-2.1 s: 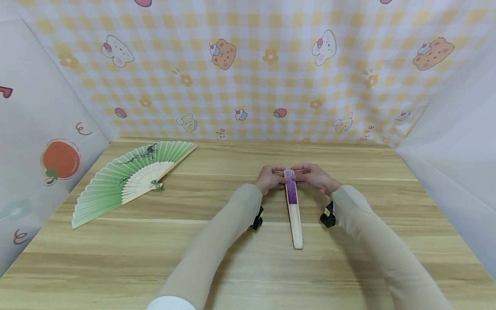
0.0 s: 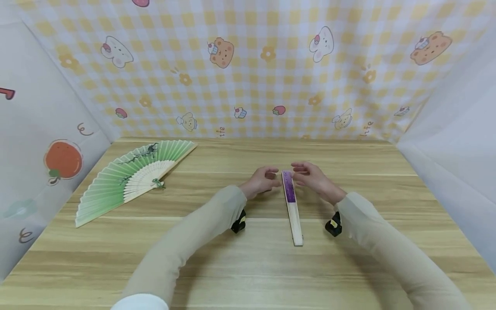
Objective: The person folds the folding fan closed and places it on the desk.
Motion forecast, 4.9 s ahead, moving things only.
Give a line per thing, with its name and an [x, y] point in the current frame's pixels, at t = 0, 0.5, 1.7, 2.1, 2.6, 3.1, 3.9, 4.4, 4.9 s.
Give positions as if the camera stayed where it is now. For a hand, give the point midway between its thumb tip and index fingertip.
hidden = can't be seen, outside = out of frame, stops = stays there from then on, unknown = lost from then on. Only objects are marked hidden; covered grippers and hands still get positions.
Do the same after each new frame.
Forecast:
left hand: [278, 177] [270, 184] [191, 179] [159, 179] [120, 185] [85, 192] [61, 192] [75, 195] unknown
right hand: [290, 170] [289, 168] [256, 186] [251, 192] [227, 189] [202, 191] [193, 162] [182, 160] [176, 167]

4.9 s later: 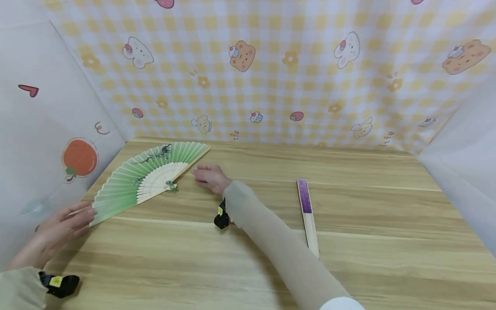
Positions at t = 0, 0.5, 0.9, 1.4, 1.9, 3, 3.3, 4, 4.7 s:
green folding fan: [147, 174] [147, 174] [147, 174] [146, 174] [148, 176] [151, 180] [153, 182] [156, 184] [161, 185]
right hand: [190, 169] [186, 170] [182, 169] [180, 170] [180, 173] [186, 174] [188, 174] [196, 171] [198, 176]

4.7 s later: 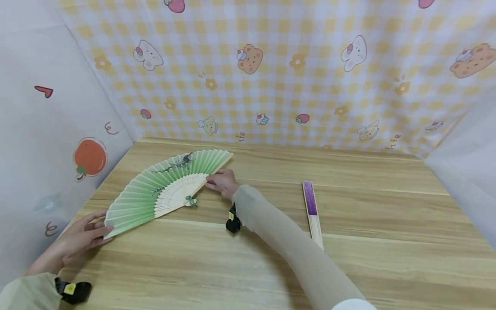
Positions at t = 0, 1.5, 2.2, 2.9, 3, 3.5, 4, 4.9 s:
green folding fan: [168, 185] [186, 192] [200, 194] stops
left hand: [104, 223] [117, 221] [128, 217] stops
right hand: [204, 176] [225, 193] [237, 201] [241, 205] [243, 206] [256, 198] [262, 181] [261, 178]

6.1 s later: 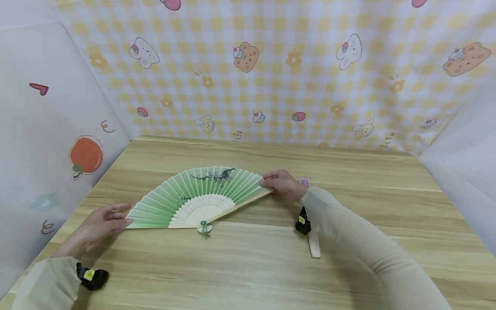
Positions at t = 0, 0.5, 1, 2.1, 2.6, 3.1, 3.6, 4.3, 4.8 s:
green folding fan: [200, 195] [203, 191] [206, 189] [214, 181] [216, 180] [226, 171] [236, 169] [244, 165] [244, 164]
left hand: [125, 215] [127, 212] [131, 209] [140, 206] [140, 204] [146, 200] [155, 194] [163, 185] [164, 186]
right hand: [258, 182] [262, 181] [268, 181] [280, 175] [285, 173] [299, 166] [309, 167] [318, 165] [318, 166]

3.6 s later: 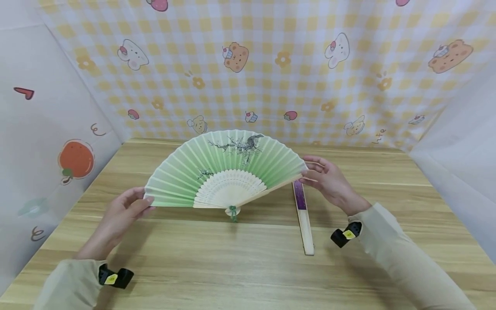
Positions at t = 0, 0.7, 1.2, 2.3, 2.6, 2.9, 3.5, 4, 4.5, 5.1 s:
green folding fan: [228, 170] [235, 165] [236, 164] [244, 163] [244, 167] [244, 169] [244, 173] [246, 179] [247, 183] [249, 188]
left hand: [147, 196] [155, 188] [156, 188] [166, 175] [167, 173] [169, 172] [174, 172] [180, 171] [188, 167] [195, 168]
right hand: [300, 165] [309, 164] [309, 164] [315, 160] [312, 159] [311, 159] [307, 160] [304, 161] [300, 161] [296, 161]

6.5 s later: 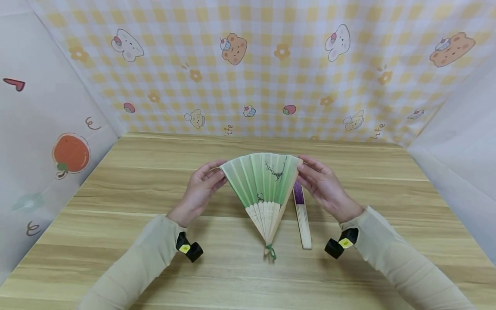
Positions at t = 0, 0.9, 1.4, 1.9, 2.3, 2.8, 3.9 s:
green folding fan: [263, 195] [263, 201] [262, 203] [259, 204] [259, 203] [258, 205] [257, 209]
left hand: [221, 168] [231, 168] [234, 166] [238, 166] [238, 164] [240, 166] [245, 170]
right hand: [298, 161] [290, 165] [286, 165] [280, 168] [280, 167] [278, 168] [273, 170]

